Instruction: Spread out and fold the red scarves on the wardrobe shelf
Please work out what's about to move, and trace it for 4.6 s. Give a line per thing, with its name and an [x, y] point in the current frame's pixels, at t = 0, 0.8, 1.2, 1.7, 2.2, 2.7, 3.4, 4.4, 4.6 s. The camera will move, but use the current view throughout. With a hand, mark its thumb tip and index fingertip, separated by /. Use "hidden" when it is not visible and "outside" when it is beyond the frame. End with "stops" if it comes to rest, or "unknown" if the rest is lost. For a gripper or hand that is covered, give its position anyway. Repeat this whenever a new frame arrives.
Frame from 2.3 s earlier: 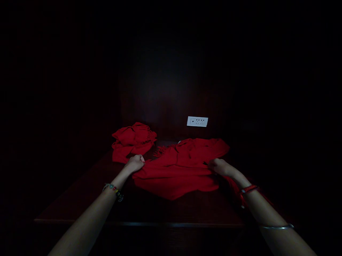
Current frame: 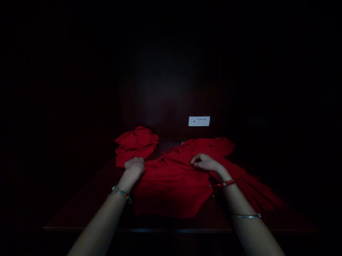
left hand: [145, 161]/[143, 163] [160, 152]/[156, 148] [154, 158]/[156, 157] [165, 154]/[168, 150] [171, 160]/[173, 158] [156, 150]/[158, 146] [151, 152]/[151, 152] [164, 152]/[166, 153] [161, 154]/[163, 150]
right hand: [194, 163]/[191, 163] [189, 162]/[188, 161] [185, 163]/[181, 165] [181, 156]/[179, 150] [178, 159]/[176, 156] [178, 160]/[179, 159] [180, 163]/[182, 164] [180, 159]/[180, 158] [179, 159]/[180, 159]

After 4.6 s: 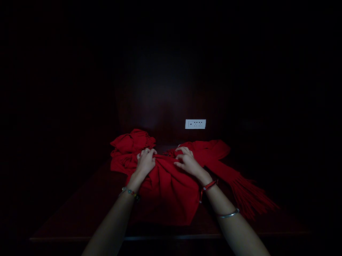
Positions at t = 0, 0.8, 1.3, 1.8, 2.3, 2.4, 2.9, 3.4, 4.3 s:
red scarf: [163, 186] [163, 187] [161, 185] [157, 183] [157, 181] [158, 181] [157, 180] [153, 176] [154, 171]
left hand: [157, 158]/[159, 154] [169, 163]/[170, 158] [158, 154]/[159, 154] [166, 160]/[168, 153] [167, 157]/[168, 158] [165, 155]/[165, 157] [166, 154]/[164, 158] [149, 152]/[147, 153] [145, 141]/[147, 143]
right hand: [175, 163]/[176, 162] [176, 162]/[175, 162] [174, 163]/[173, 156] [175, 156]/[173, 156] [177, 156]/[175, 154] [180, 154]/[178, 154] [178, 156]/[176, 155] [170, 164]/[171, 154] [187, 155]/[186, 151]

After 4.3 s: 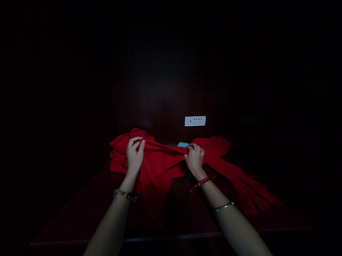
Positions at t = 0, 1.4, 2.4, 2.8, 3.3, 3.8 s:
red scarf: [154, 171] [153, 151] [158, 166] [162, 165] [158, 178] [158, 174]
left hand: [143, 141]/[145, 142] [144, 120]/[149, 119] [140, 138]/[143, 139] [147, 138]/[145, 140] [154, 160]/[155, 150] [182, 150]/[181, 153]
right hand: [187, 153]/[185, 149] [209, 122]/[208, 123] [210, 137]/[209, 141] [212, 130]/[211, 133] [188, 155]/[186, 157] [189, 152]/[187, 149]

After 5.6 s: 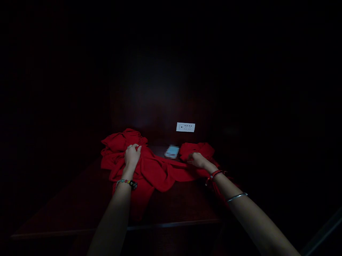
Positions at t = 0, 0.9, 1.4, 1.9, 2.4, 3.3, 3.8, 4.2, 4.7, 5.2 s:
left hand: [140, 146]/[141, 148] [158, 150]/[157, 150] [162, 153]/[164, 153] [167, 154]/[166, 152] [151, 149]/[153, 146] [162, 156]/[165, 152] [153, 149]/[152, 144] [157, 150]/[159, 150] [155, 148]/[156, 149] [163, 150]/[164, 152]
right hand: [188, 161]/[187, 160] [167, 154]/[166, 152] [168, 152]/[166, 153] [170, 151]/[168, 151] [170, 154]/[167, 153] [174, 156]/[168, 153] [172, 152]/[170, 154] [170, 153]/[169, 152] [162, 159]/[164, 151] [167, 153]/[165, 151]

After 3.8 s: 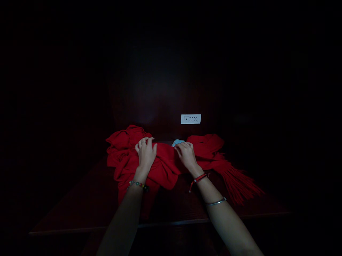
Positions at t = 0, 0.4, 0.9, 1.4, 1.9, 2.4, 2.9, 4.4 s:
left hand: [156, 145]/[155, 140] [161, 146]/[163, 146] [158, 144]/[159, 145] [166, 146]/[167, 147] [151, 139]/[153, 139] [168, 152]/[169, 144] [153, 142]/[154, 142] [164, 148]/[164, 148]
right hand: [176, 147]/[175, 149] [174, 148]/[173, 147] [166, 155]/[168, 147] [171, 149]/[169, 146] [185, 144]/[182, 142] [175, 145]/[174, 146] [178, 147]/[176, 146] [181, 143]/[179, 144]

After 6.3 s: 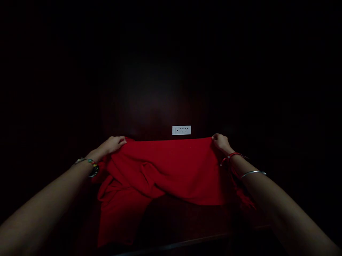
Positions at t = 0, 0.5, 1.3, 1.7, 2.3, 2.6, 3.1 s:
red scarf: [163, 172] [160, 180] [145, 185] stops
left hand: [126, 142]/[125, 145] [135, 152]/[136, 149] [75, 187]/[86, 181] [156, 207]/[161, 194] [158, 194]/[166, 183] [157, 193]/[164, 185] [165, 197]/[163, 197]
right hand: [211, 141]/[210, 142] [202, 155]/[202, 153] [198, 195]/[189, 188] [197, 192]/[191, 187] [192, 199]/[186, 190] [194, 195]/[186, 186] [179, 205]/[180, 188]

